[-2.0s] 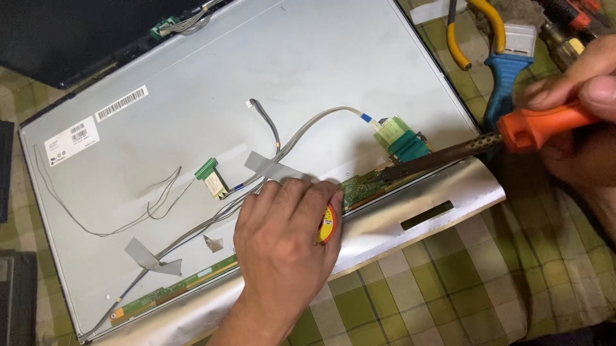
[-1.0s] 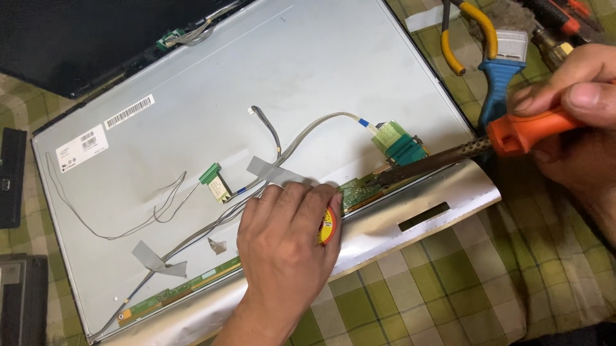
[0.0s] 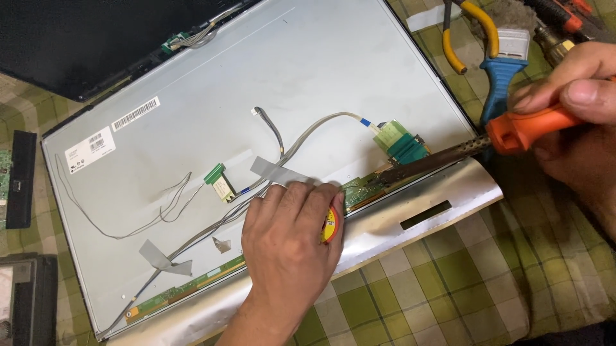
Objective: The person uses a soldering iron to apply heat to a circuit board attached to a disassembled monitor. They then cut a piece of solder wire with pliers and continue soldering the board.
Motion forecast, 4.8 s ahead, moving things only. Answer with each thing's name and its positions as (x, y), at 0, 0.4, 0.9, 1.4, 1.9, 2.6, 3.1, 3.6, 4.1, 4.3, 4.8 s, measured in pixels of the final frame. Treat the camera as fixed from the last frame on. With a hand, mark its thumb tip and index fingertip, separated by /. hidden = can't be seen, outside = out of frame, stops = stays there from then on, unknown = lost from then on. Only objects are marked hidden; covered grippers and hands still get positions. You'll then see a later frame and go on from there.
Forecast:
orange-handled soldering iron: (494, 137) (493, 138) (493, 138) (497, 137) (495, 138) (497, 136) (539, 85) (523, 110) (520, 107) (518, 114) (517, 124)
red and yellow solder wire spool: (330, 225) (331, 225) (331, 225) (331, 225) (332, 225) (328, 221) (274, 181) hidden hidden hidden hidden
left hand: (337, 191)/(331, 190) (337, 191)/(331, 190) (338, 192)/(333, 191) (339, 191)/(333, 190) (339, 190)/(334, 191) (338, 189)/(334, 191) (358, 194)/(356, 173) (367, 191)/(353, 194) (315, 182)/(315, 178) (335, 186)/(328, 183) (364, 197)/(348, 208)
right hand: (564, 88)/(531, 111) (566, 91)/(530, 113) (558, 88)/(525, 114) (570, 89)/(536, 113) (561, 93)/(532, 118) (568, 87)/(537, 113) outside/(601, 59) (596, 60)/(582, 82) (586, 86)/(577, 78) (601, 58)/(576, 89) outside/(570, 99)

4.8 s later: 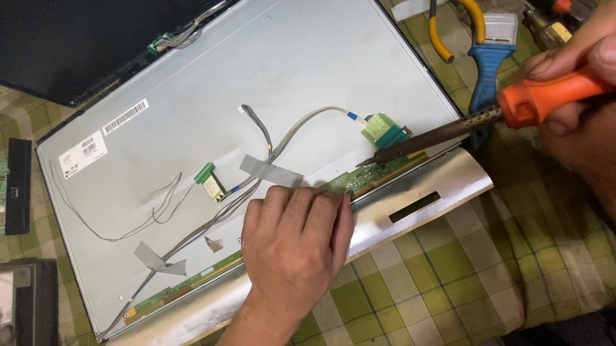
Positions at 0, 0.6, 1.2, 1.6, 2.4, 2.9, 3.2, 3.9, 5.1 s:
orange-handled soldering iron: (502, 111) (501, 121) (502, 123) stops
right hand: (605, 35)/(556, 84) (574, 52)/(556, 83) (589, 51)/(558, 92) (606, 47)/(555, 89) (564, 92)/(554, 96) (574, 61)/(559, 88) (560, 98)/(549, 87) (600, 51)/(561, 95) (562, 128)/(549, 94)

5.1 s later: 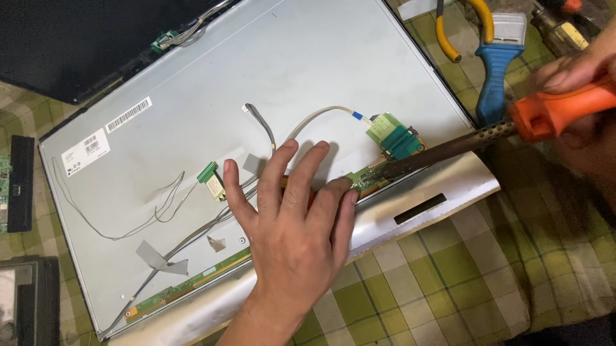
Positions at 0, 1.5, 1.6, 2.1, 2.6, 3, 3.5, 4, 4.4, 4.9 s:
orange-handled soldering iron: (513, 125) (508, 128) (509, 128) (508, 127) (508, 128) (507, 128) outside outside outside (535, 92)
red and yellow solder wire spool: (308, 197) (308, 197) (308, 197) (308, 197) (308, 197) (308, 197) (308, 197) (303, 200) (297, 220) (331, 245)
left hand: (353, 187)/(341, 195) (351, 185)/(335, 197) (351, 185)/(335, 197) (351, 185)/(338, 196) (348, 183)/(336, 197) (349, 185)/(336, 195) (349, 215)/(312, 156) (333, 212)/(294, 166) (294, 217)/(286, 212) (346, 213)/(352, 203)
right hand: (571, 128)/(557, 93) (590, 51)/(564, 96) (551, 80)/(567, 86) (610, 58)/(562, 92) (574, 95)/(561, 95) (593, 61)/(551, 93) outside outside outside outside/(596, 49)

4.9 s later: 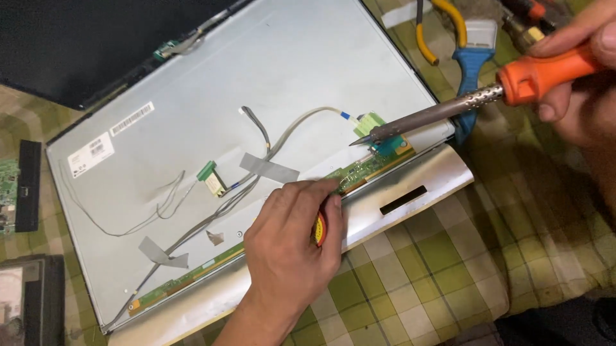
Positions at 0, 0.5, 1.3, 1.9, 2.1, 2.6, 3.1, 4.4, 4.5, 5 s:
orange-handled soldering iron: (502, 88) (487, 108) (484, 115) (487, 112) (485, 114) stops
red and yellow solder wire spool: (320, 229) (326, 221) (328, 222) (328, 222) (329, 222) (328, 223) (330, 223) (332, 220) stops
left hand: (330, 195)/(336, 187) (327, 192)/(331, 197) (328, 193)/(328, 203) (326, 194)/(328, 203) (328, 193)/(328, 203) (327, 194)/(327, 204) (328, 194)/(329, 204) (333, 192)/(334, 202) stops
right hand: (604, 26)/(552, 49) (569, 55)/(523, 74) (562, 58)/(516, 80) (566, 51)/(524, 77) (564, 62)/(518, 79) (563, 60)/(518, 79) (559, 65)/(516, 82) (562, 60)/(521, 83) stops

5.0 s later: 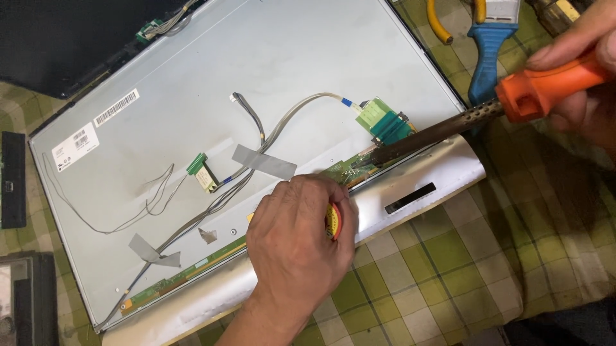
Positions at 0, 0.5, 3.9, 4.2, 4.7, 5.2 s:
orange-handled soldering iron: (501, 104) (502, 105) hidden (513, 102) (489, 112) (483, 117)
red and yellow solder wire spool: (334, 221) (328, 225) (293, 162) stops
left hand: (333, 191)/(334, 203) (333, 194)/(330, 208) (337, 165)/(336, 170) (334, 163)/(329, 169) (334, 162)/(331, 174) (334, 162)/(332, 175)

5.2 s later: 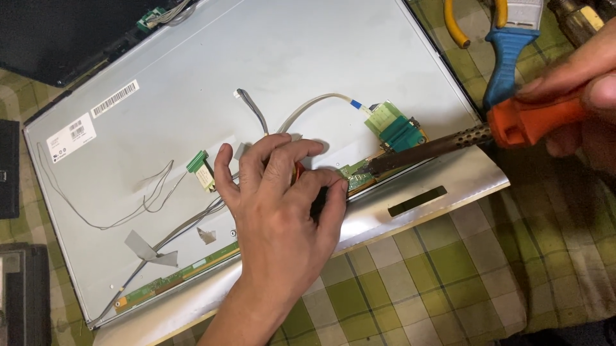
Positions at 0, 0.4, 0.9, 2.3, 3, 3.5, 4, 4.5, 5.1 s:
right hand: (586, 88)/(527, 87) (590, 87)/(530, 85) (590, 90)/(522, 90) (589, 86)/(539, 89) (585, 87)/(530, 96) (584, 86)/(535, 95) (585, 91)/(536, 96) (551, 94)/(531, 96) (564, 90)/(518, 96)

